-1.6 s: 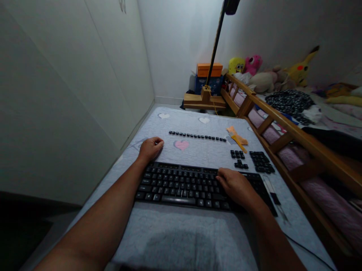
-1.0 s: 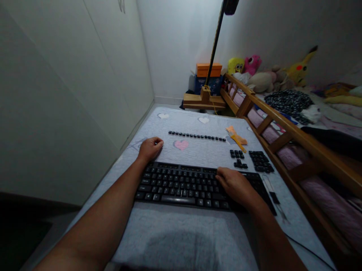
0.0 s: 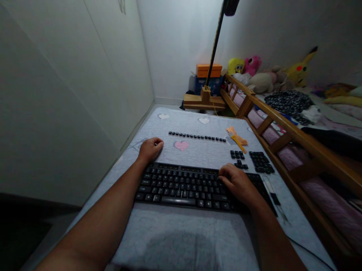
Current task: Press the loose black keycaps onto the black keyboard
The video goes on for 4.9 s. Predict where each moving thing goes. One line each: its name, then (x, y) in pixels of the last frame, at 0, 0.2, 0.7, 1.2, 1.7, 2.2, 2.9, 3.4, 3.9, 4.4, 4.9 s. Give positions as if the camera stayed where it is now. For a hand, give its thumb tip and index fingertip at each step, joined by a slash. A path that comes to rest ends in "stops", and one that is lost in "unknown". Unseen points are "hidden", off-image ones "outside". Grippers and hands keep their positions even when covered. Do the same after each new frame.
black keycap: (225, 140) (225, 140) (225, 140) (225, 140) (224, 140) (224, 140) (229, 163) (222, 169) stops
right hand: (222, 176)/(221, 178) (221, 177)/(221, 179) (227, 167)/(226, 169) (229, 142)/(226, 140) (226, 141)/(224, 141) (227, 141)/(225, 141) (231, 167)/(229, 165) (225, 172)/(222, 172) stops

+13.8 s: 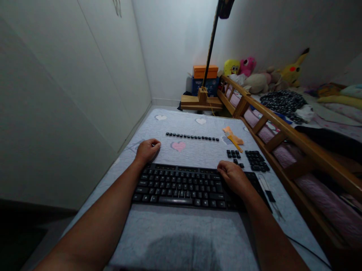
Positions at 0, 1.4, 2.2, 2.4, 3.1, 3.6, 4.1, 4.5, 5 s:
black keycap: (217, 139) (217, 139) (217, 139) (217, 139) (217, 139) (217, 139) (217, 139) (216, 150) (212, 167)
right hand: (219, 169)/(218, 173) (218, 170)/(219, 173) (218, 170)/(219, 172) (219, 170)/(219, 172) (223, 147)/(221, 149) (220, 141)/(219, 138) (220, 140)/(218, 140) (218, 152)/(218, 152) (217, 169)/(214, 169)

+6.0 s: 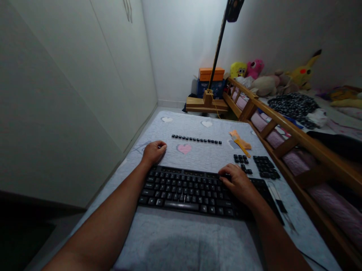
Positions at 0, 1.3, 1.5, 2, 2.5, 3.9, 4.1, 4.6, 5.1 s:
black keycap: (219, 175) (233, 164) (230, 167) (224, 172) (225, 169) (256, 158) (252, 157) (238, 165) (239, 164)
right hand: (222, 177)/(219, 177) (233, 166)/(232, 162) (230, 169)/(230, 167) (227, 174)/(223, 172) (227, 171)/(224, 165) (254, 158)/(255, 154) (250, 159)/(251, 155) (237, 166)/(236, 163) (239, 165)/(237, 161)

